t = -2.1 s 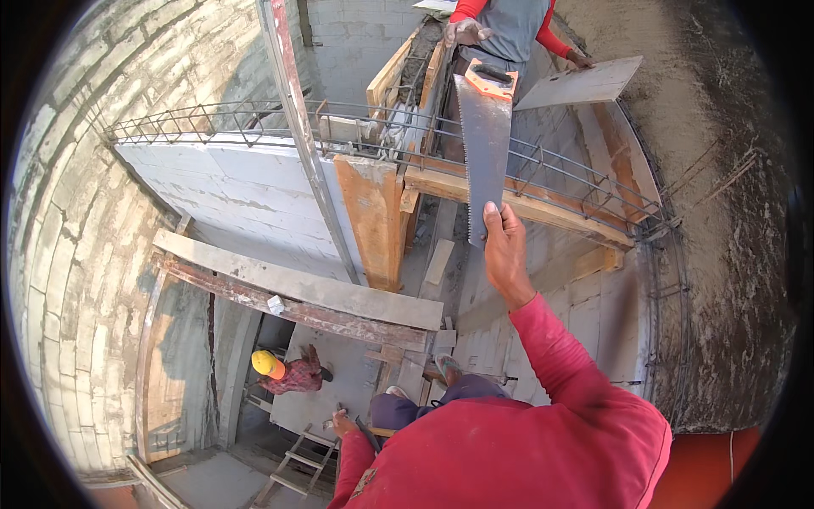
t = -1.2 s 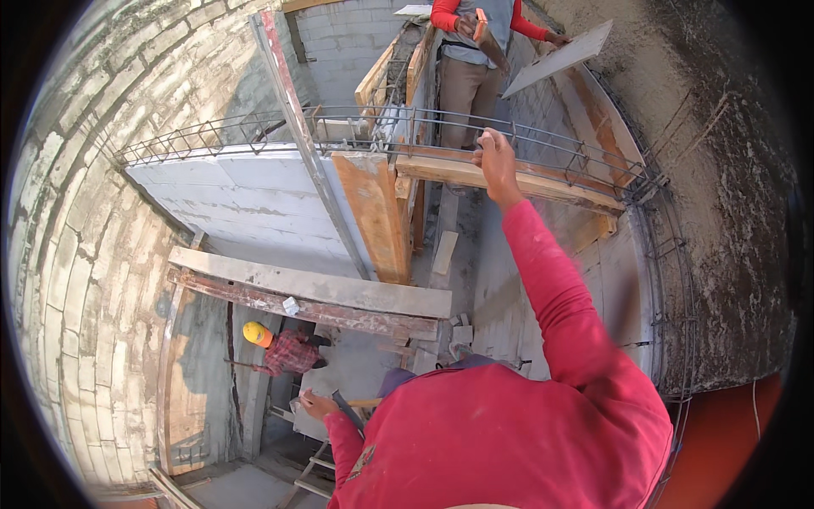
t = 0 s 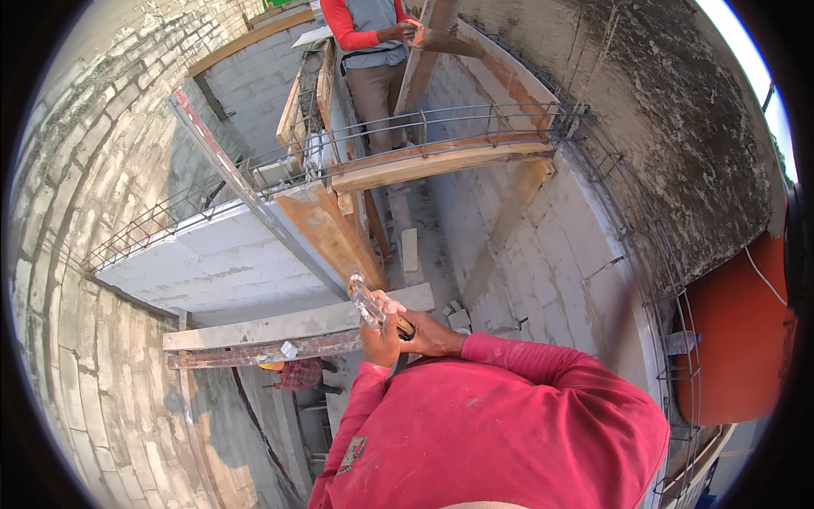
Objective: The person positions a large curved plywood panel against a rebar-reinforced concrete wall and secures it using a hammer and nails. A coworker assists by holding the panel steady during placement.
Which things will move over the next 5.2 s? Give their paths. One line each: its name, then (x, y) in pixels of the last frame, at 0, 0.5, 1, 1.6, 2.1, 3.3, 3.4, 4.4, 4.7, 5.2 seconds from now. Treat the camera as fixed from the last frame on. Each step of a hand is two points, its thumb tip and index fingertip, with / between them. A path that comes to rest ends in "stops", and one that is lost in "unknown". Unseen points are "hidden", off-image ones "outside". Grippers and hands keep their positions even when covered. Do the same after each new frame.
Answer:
claw hammer with wooden handle: (382, 314) (474, 242) (598, 231) (605, 240) (606, 237) (604, 240) stops
left hand: (392, 305)/(391, 298) (334, 357)/(348, 359) (363, 402)/(371, 409) (364, 386)/(372, 391) (384, 410)/(391, 412) (383, 402)/(388, 401) (382, 401)/(387, 400) (381, 390)/(386, 389) (375, 371)/(381, 370) (386, 392)/(390, 391)
right hand: (390, 342)/(387, 322) (454, 247)/(459, 256) (598, 244)/(602, 234) (606, 252)/(609, 234) (611, 252)/(613, 238) (608, 256)/(611, 242) (609, 256)/(612, 243) (609, 252)/(612, 238) (607, 259)/(612, 246) (606, 259)/(610, 246)

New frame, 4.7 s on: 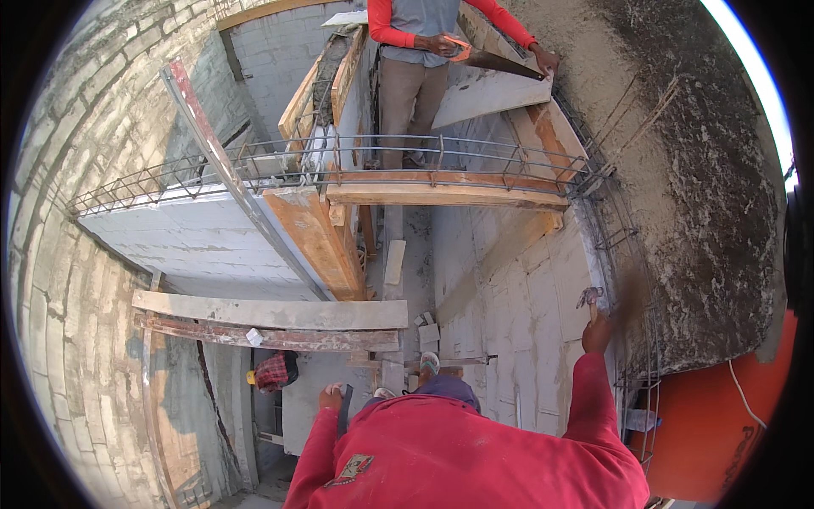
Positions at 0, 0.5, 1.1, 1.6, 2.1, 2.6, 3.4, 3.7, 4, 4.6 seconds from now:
claw hammer with wooden handle: (593, 309) (593, 310) (592, 311) (590, 310) (591, 313) (593, 320) (592, 317) (590, 319) (589, 320) (585, 324)
left hand: (336, 386)/(342, 385) (343, 406)/(347, 404) (342, 394)/(341, 391) (342, 393)/(347, 393) (333, 323)/(336, 323) (342, 216)/(318, 201) (347, 226)/(320, 215) (334, 216)/(323, 229) (331, 224)/(315, 225) (366, 185)/(366, 175)
right hand: (592, 326)/(599, 314) (590, 326)/(598, 314) (590, 325)/(598, 314) (589, 326)/(599, 314) (588, 329)/(598, 316) (592, 332)/(602, 317) (590, 334)/(601, 315) (589, 335)/(600, 317) (587, 333)/(598, 317) (581, 339)/(597, 319)

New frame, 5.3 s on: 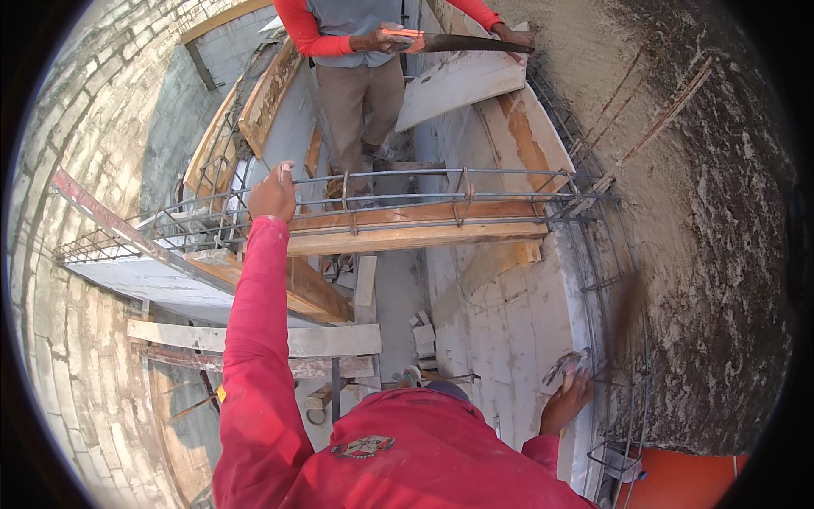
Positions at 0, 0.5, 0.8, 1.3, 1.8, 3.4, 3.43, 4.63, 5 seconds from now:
claw hammer with wooden handle: (568, 377) (570, 380) (572, 378) (576, 369) (581, 360) (597, 329) stops
white plywood panel: (463, 80) (463, 80) (463, 80) (463, 80) (463, 80) (463, 80) (463, 80) (466, 135) (465, 135)
left hand: (286, 168)/(290, 167) (288, 169)/(292, 169) (292, 169)/(293, 167) (300, 166)/(303, 165) (303, 166)/(305, 169) (297, 169)/(299, 169) (297, 170)/(299, 169) (368, 155)/(371, 155) (366, 156)/(365, 165)
right hand: (562, 391)/(583, 371) (565, 393)/(584, 371) (567, 391)/(584, 369) (571, 383)/(587, 365) (576, 378)/(591, 361) (586, 338)/(604, 324) (586, 339)/(604, 325) (576, 341)/(604, 329) (575, 340)/(605, 328)

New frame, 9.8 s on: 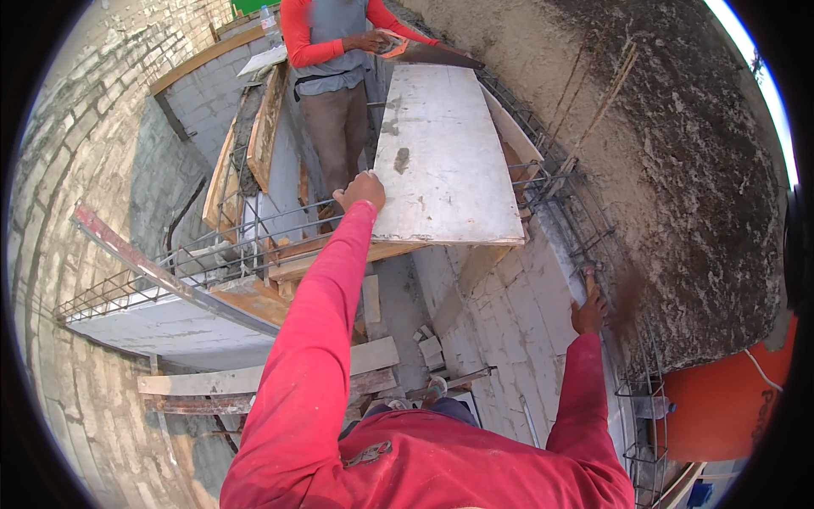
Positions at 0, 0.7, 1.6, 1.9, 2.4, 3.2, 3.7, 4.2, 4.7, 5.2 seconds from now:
white plywood panel: (441, 151) (442, 151) (433, 123) (418, 86) (425, 83) (407, 89) (397, 100) (394, 100) (376, 101) (368, 108)
left hand: (370, 174)/(370, 182) (368, 174)/(369, 183) (368, 175)/(368, 184) (338, 163)/(358, 161) (336, 190)/(346, 190) (308, 210)/(308, 202) (310, 209)/(311, 201) stops
right hand: (573, 303)/(599, 285) (573, 303)/(599, 284) (470, 251)/(536, 206) (347, 170)/(440, 101) (336, 135)/(353, 76) (343, 133)/(355, 74) (343, 129)/(347, 74) stops

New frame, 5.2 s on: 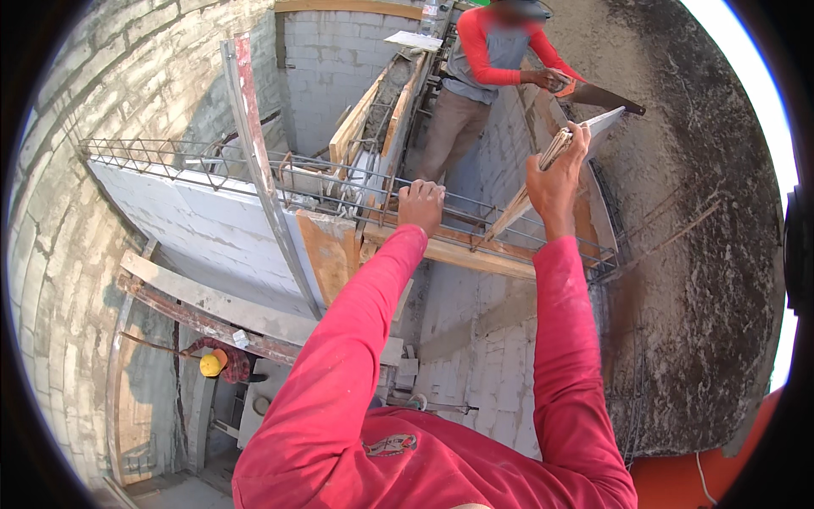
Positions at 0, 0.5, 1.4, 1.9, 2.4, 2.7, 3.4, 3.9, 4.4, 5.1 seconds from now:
white plywood panel: (566, 155) (576, 160) (584, 162) (580, 171) (581, 169) (582, 165) (588, 167) (591, 167) (587, 173) (553, 174)

